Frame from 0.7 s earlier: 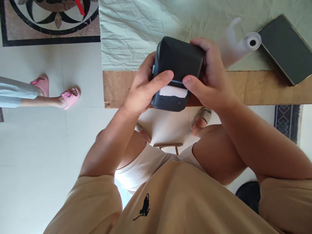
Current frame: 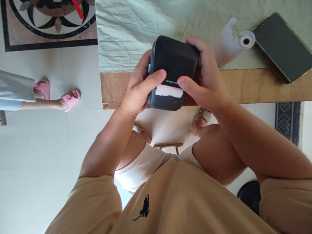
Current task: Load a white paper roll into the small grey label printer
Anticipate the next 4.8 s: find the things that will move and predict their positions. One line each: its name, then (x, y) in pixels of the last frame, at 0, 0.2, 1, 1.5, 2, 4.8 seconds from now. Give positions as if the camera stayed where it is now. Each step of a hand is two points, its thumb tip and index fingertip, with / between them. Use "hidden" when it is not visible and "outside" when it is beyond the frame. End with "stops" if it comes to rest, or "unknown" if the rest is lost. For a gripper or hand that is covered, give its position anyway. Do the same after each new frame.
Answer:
small grey label printer: (172, 73) (172, 70) (169, 69) (174, 66) (177, 78) (170, 68)
thin white paper roll with wide black core: (170, 91) (170, 90) (165, 89) (175, 72) (180, 85) (198, 72)
thick white paper roll with narrow core: (236, 47) (236, 47) (236, 47) (236, 47) (236, 47) (230, 56)
left hand: (163, 63)/(170, 53) (146, 48)/(173, 42) (146, 49)/(156, 68) (159, 58)/(161, 71) (171, 72)/(172, 80) (156, 59)/(163, 70)

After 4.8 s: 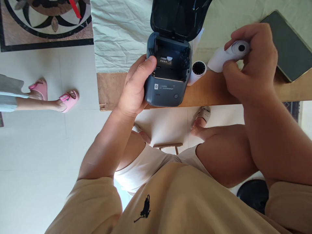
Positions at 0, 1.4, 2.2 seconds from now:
thick white paper roll with narrow core: (229, 55) (208, 40) (175, 70)
left hand: (154, 59)/(161, 70) (140, 59)/(152, 72) (150, 63)/(157, 71)
right hand: (226, 69)/(227, 41) (199, 60)/(207, 25) (182, 70)/(180, 75)

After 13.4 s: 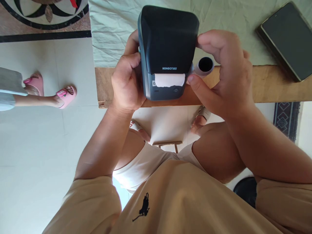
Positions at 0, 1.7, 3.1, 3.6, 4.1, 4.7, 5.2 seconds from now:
small grey label printer: (167, 55) (169, 57) (171, 63) stops
thick white paper roll with narrow core: (169, 80) (171, 60) hidden (254, 36) (253, 35) stops
left hand: (142, 55)/(153, 37) (149, 51)/(161, 24) (149, 45)/(168, 43) (153, 42)/(177, 46) (153, 44)/(176, 46) (154, 39)/(177, 42) (153, 40)/(169, 39)
right hand: (192, 82)/(196, 44) (222, 35)/(211, 33) unknown

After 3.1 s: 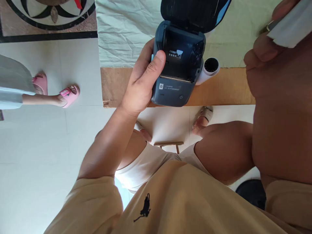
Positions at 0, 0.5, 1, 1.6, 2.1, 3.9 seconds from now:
left hand: (157, 45)/(175, 44) (161, 42)/(184, 46) (162, 45)/(183, 47) (162, 40)/(184, 42) (161, 40)/(176, 40) (165, 50)/(177, 42)

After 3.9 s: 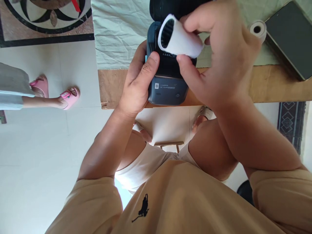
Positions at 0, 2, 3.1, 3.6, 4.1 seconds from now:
small grey label printer: (170, 65) (172, 65) (170, 59) (174, 64) (175, 69)
thin white paper roll with wide black core: hidden (170, 86) (165, 84) (176, 64) (177, 75)
left hand: (158, 52)/(171, 43) (161, 57)/(166, 51) unknown

